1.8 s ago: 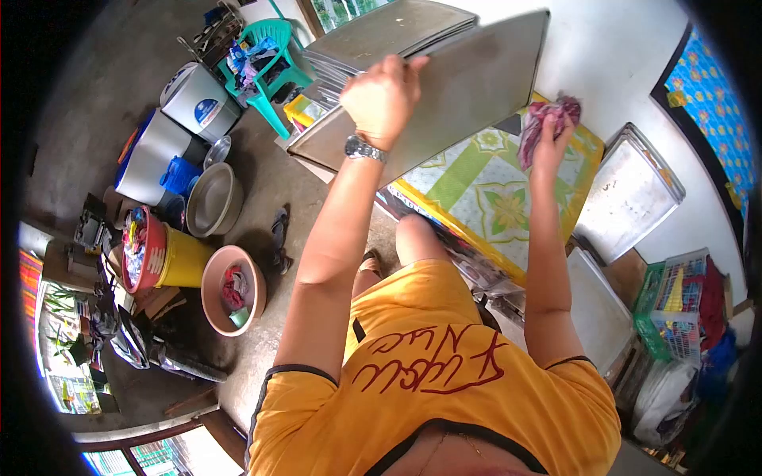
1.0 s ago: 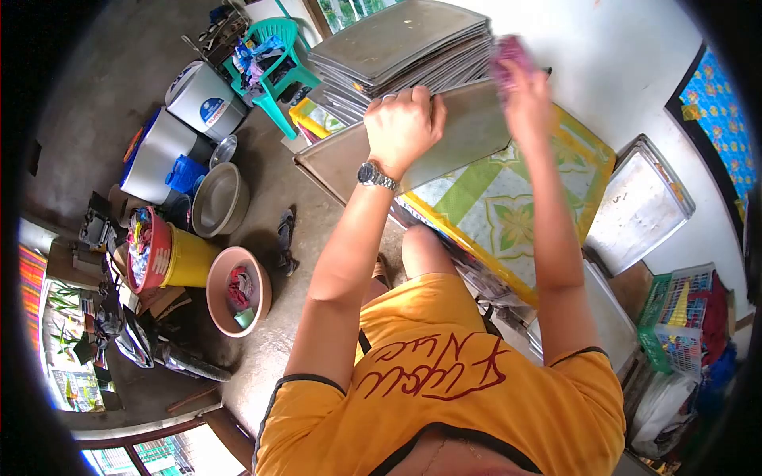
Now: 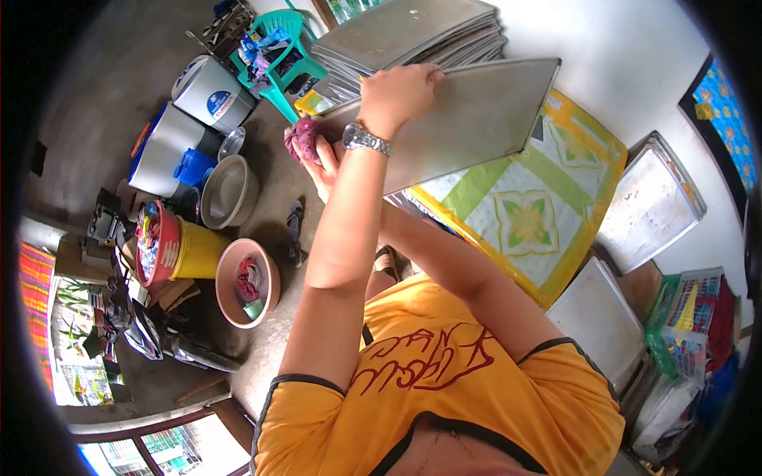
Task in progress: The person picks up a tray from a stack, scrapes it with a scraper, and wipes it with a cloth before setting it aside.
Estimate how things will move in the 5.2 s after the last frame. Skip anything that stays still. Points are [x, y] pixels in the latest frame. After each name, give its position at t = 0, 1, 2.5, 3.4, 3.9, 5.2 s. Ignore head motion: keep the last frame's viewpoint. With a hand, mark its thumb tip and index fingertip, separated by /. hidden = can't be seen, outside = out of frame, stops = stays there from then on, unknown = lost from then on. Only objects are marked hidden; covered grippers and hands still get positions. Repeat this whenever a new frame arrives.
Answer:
metal baking tray: [438, 125] [446, 122] [449, 119] [442, 116] [444, 117] [451, 101]
maroon patterned cloth: [302, 139] [400, 189] [511, 164] [305, 104] [443, 159] [461, 163]
left hand: [436, 78]/[433, 75] [447, 72]/[423, 78] [442, 64]/[417, 77] [440, 62]/[416, 73] [434, 61]/[411, 77] [399, 43]/[370, 55]
right hand: [321, 168]/[298, 141] [401, 194]/[391, 186] [522, 157]/[525, 156] [302, 143]/[297, 111] [436, 183]/[441, 157] [467, 150]/[457, 151]

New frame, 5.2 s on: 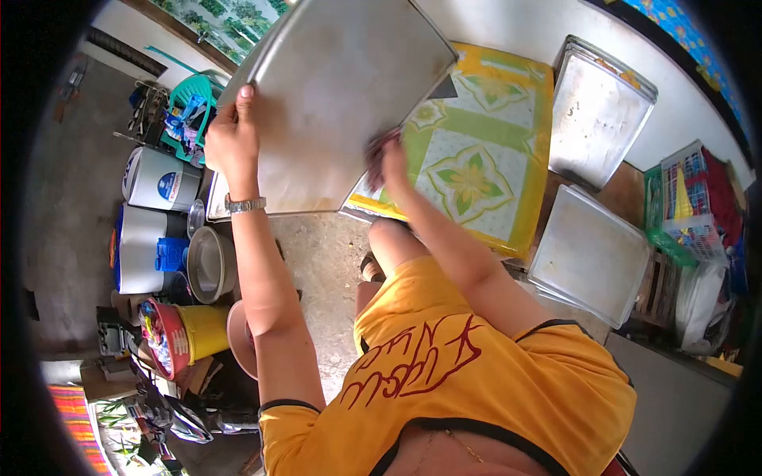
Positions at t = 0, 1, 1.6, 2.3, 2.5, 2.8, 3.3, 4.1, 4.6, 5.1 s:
metal baking tray: [324, 109] [335, 123] [342, 138] [393, 167] [397, 209] [404, 229] [463, 212] [587, 259] [586, 251] [588, 251]
maroon patterned cloth: [381, 155] hidden [237, 251] [498, 148] [484, 143] [495, 184] [570, 210] [631, 291] [630, 265] [582, 200]
left hand: [249, 88]/[240, 107] [285, 75]/[266, 57] [350, 79]/[339, 57] [313, 198]/[312, 190] [325, 251]/[333, 253] [281, 271]/[271, 270] [360, 228]/[364, 232] [561, 261]/[540, 232] [561, 254]/[540, 239] [544, 258]/[536, 269]
right hand: [380, 140]/[373, 145] [279, 138]/[271, 109] [258, 243]/[246, 230] [511, 116]/[482, 128] [490, 147]/[482, 149] [489, 190]/[484, 172] [565, 196]/[572, 181] [626, 291]/[634, 286] [624, 269]/[634, 259] [574, 214]/[582, 196]

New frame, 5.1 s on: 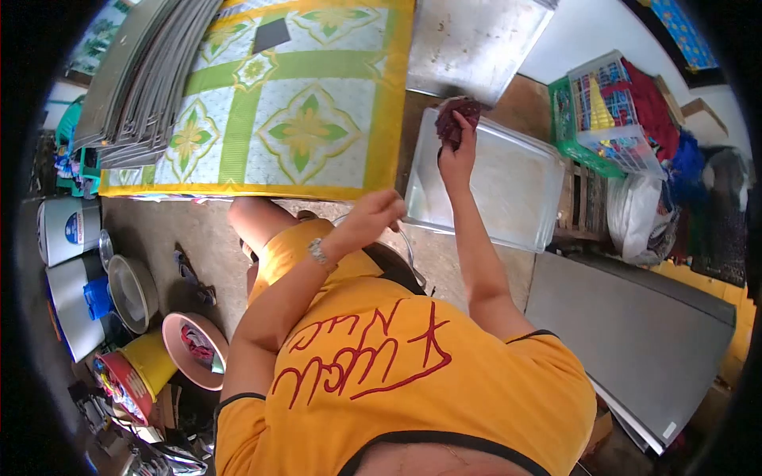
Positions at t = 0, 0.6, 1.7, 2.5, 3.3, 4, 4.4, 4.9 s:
maroon patterned cloth: [456, 120] [252, 130] [233, 128] hidden [230, 126] [348, 59] [331, 38] [335, 27]
metal baking tray: [117, 71] [117, 71] [117, 71] [118, 56] [104, 53] [199, 194] [238, 188] [244, 177]
left hand: [405, 203]/[399, 217] [235, 175]/[237, 172] [100, 111]/[94, 114] [84, 108]/[91, 113] [70, 102]/[67, 100] [165, 314]/[151, 286] [189, 284]/[191, 271] [186, 274]/[199, 257]
right hand: [448, 138]/[455, 115] [273, 153]/[245, 134] [239, 146]/[222, 129] unknown

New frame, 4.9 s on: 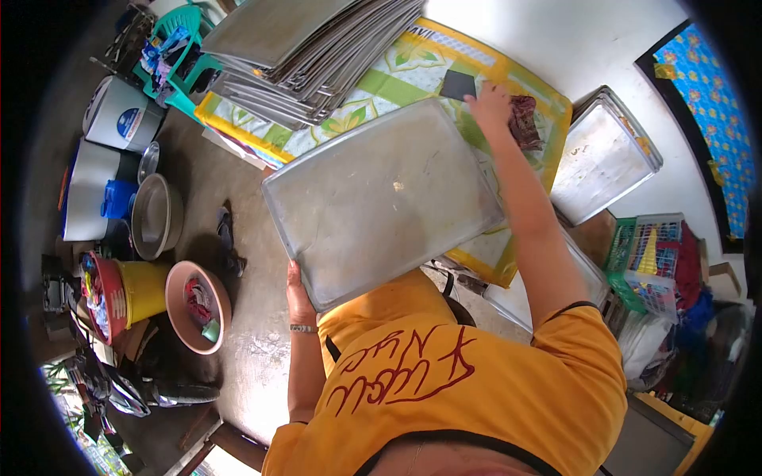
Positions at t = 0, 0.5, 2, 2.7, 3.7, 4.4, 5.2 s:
metal baking tray: [381, 200] [384, 197] [394, 198] stops
flat dark scraper: [458, 86] [458, 86] [415, 117] [385, 130] [447, 151] [382, 200] [343, 212]
left hand: [290, 263]/[304, 250] [304, 260]/[311, 250] [352, 272]/[348, 255] [348, 275]/[342, 256] [343, 278]/[336, 260] [349, 281]/[341, 264] [348, 281]/[344, 265]
right hand: [462, 100]/[487, 85] [452, 88]/[473, 82] [406, 129]/[429, 119] [378, 144]/[403, 132] [434, 165]/[460, 156] [390, 208]/[410, 190] [339, 228]/[360, 207]

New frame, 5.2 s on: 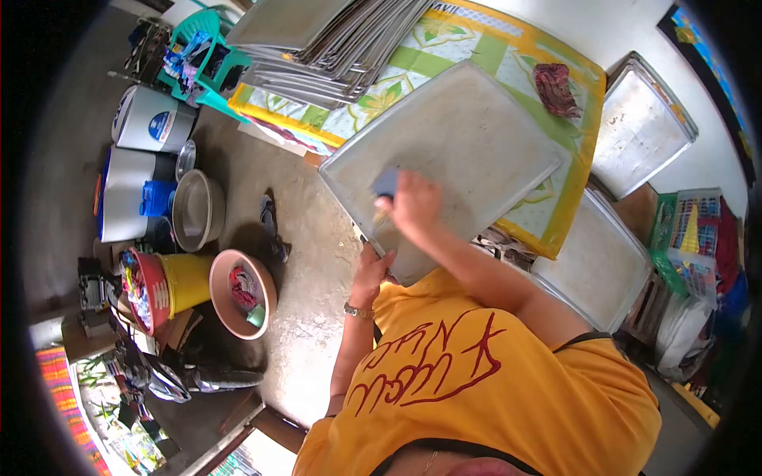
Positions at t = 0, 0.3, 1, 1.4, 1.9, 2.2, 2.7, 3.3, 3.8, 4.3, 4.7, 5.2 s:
metal baking tray: [443, 169] [443, 169] [444, 164] [442, 164] [442, 164] [441, 164] [439, 166] [441, 165] [441, 163] [435, 167] [433, 160] [431, 159]
flat dark scraper: [386, 183] [296, 172] [317, 169] [336, 176] [327, 161] [328, 157] [330, 151] [332, 144] [289, 163] [439, 101] [497, 76] [471, 72]
left hand: [394, 253]/[390, 237] [390, 249]/[386, 238] [393, 249]/[388, 237] [391, 248]/[386, 234] [390, 246]/[385, 232] [390, 247]/[384, 236] [389, 245]/[384, 244] [389, 246]/[383, 238] [389, 246]/[383, 238] [387, 245]/[374, 231] [389, 248]/[367, 224] [388, 247]/[366, 222]
right hand: [382, 199]/[403, 178] [317, 177]/[314, 167] [334, 177]/[319, 168] [357, 197]/[346, 202] [338, 151]/[331, 144] [306, 164]/[307, 165] [303, 186]/[304, 186] [337, 135]/[334, 123] [303, 166]/[293, 153] [434, 91]/[455, 90] [491, 75]/[515, 66] [464, 74]/[482, 57]

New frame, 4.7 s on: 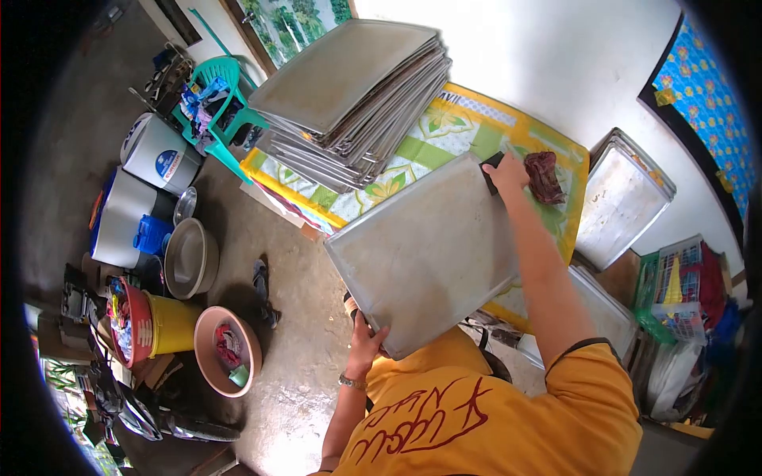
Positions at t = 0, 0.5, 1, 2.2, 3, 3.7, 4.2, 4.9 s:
flat dark scraper: [492, 169] [468, 165] [427, 183] [339, 231] [359, 254] [496, 201] [400, 246] [407, 280]
right hand: [486, 168]/[508, 158] [463, 167]/[480, 150] [419, 190]/[436, 171] [339, 240]/[346, 217] [353, 260]/[367, 235] [490, 206]/[508, 197] [408, 243]/[420, 227] [409, 294]/[419, 273]

